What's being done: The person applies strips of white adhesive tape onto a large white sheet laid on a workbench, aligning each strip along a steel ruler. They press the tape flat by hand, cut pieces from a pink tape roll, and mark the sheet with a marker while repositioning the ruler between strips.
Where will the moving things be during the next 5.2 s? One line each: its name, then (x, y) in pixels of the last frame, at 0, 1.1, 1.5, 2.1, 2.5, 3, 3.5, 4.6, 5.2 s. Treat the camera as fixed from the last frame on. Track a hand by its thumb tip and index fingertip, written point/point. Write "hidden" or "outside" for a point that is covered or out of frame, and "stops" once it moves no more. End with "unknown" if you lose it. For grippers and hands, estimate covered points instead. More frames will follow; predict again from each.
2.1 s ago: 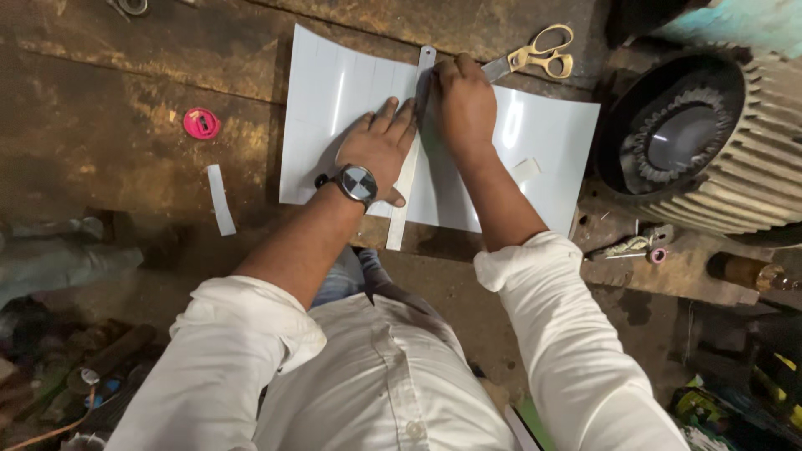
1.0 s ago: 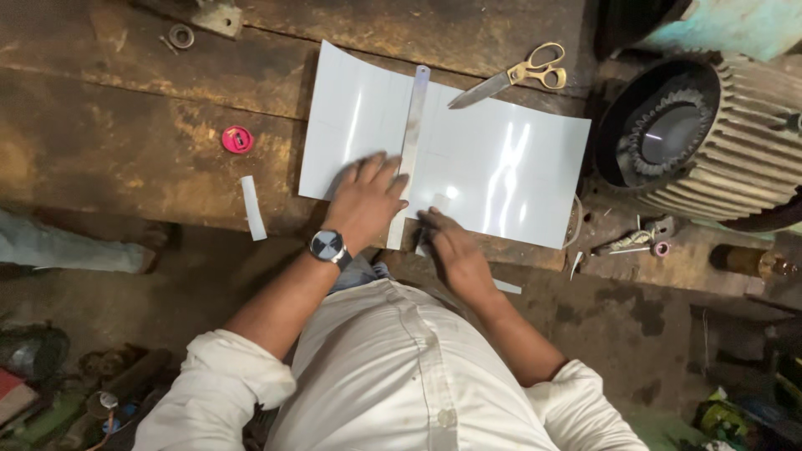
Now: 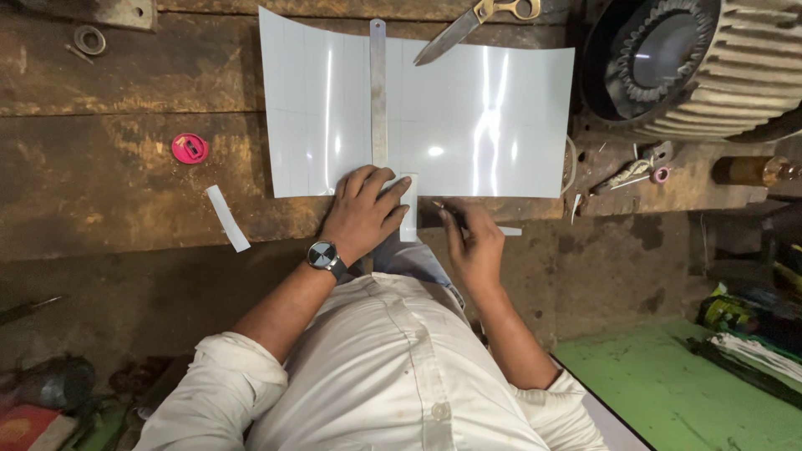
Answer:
steel ruler: (378, 119) (378, 119) (378, 119) (378, 119) (378, 119) (378, 119) (378, 119) (410, 125) (409, 127)
short white strip: (409, 207) (411, 184) (413, 100) (410, 78) (411, 77) (409, 74) (413, 74) (491, 107) (491, 107)
short dark pencil: (441, 207) (455, 178) (438, 62) (439, 88) (429, 63) (430, 58) (428, 77) (431, 203) (434, 201)
left hand: (403, 210)/(406, 181) (410, 185)/(414, 150) (413, 105)/(418, 65) (412, 86)/(416, 49) (414, 87)/(419, 46) (414, 87)/(419, 46) (411, 88)/(418, 47) (413, 153)/(410, 75) (407, 168)/(397, 73)
right hand: (445, 211)/(448, 201) (445, 169)/(446, 160) (432, 50)/(435, 31) (444, 86)/(446, 77) (429, 60)/(430, 44) (428, 56)/(428, 44) (430, 74)/(428, 64) (405, 221)/(438, 191) (411, 216)/(438, 188)

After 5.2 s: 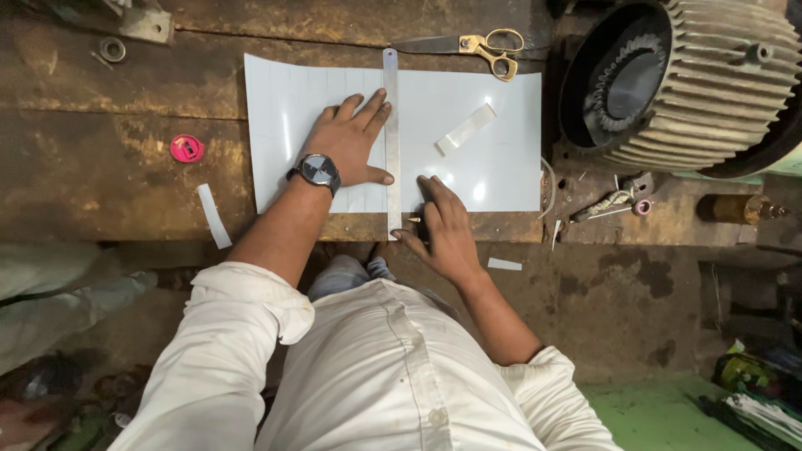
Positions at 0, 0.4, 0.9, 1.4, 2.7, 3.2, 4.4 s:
steel ruler: (392, 144) (393, 142) (392, 140) (392, 142) (395, 142) (380, 148) (362, 152)
short white strip: (465, 129) (465, 129) (465, 129) (465, 129) (465, 129) (463, 130) (408, 225)
short dark pencil: (417, 219) (416, 220) (414, 221) (417, 225) hidden hidden (438, 219)
left hand: (394, 186)/(390, 98) (392, 184)/(389, 94) (389, 186)/(385, 96) (389, 189)/(385, 101) (397, 189)/(394, 106) (383, 186)/(377, 99) (406, 230)/(408, 199)
right hand: (395, 232)/(422, 206) (394, 229)/(422, 210) (392, 234)/(422, 213) (395, 238)/(423, 215) (383, 78)/(392, 73) (457, 141)/(466, 110) (443, 226)/(442, 215)

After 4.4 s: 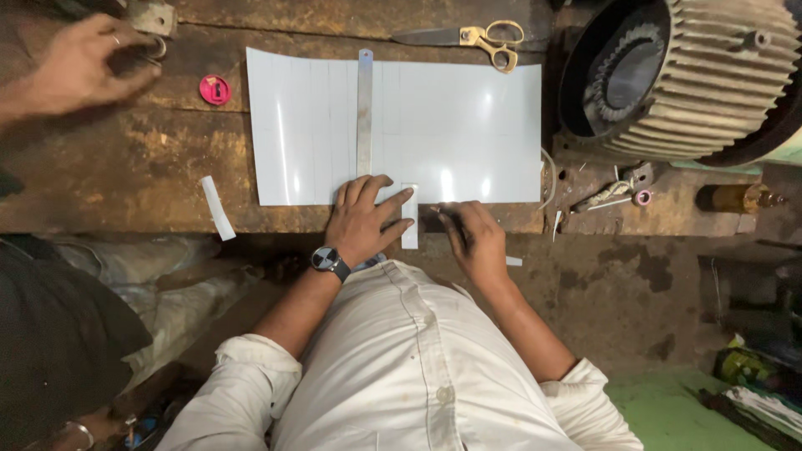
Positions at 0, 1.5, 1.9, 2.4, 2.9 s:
short white strip: (410, 217) (404, 103) (407, 97) stops
short dark pencil: (440, 210) (440, 165) (441, 168) (432, 122) (422, 69)
left hand: (408, 222)/(410, 192) (415, 106)/(419, 66) (418, 99)/(423, 61) (418, 101)/(422, 61) (417, 106)/(423, 61)
right hand: (445, 218)/(444, 207) (443, 163)/(446, 154) (445, 169)/(448, 159) (426, 83)/(429, 72) (419, 62)/(422, 59)

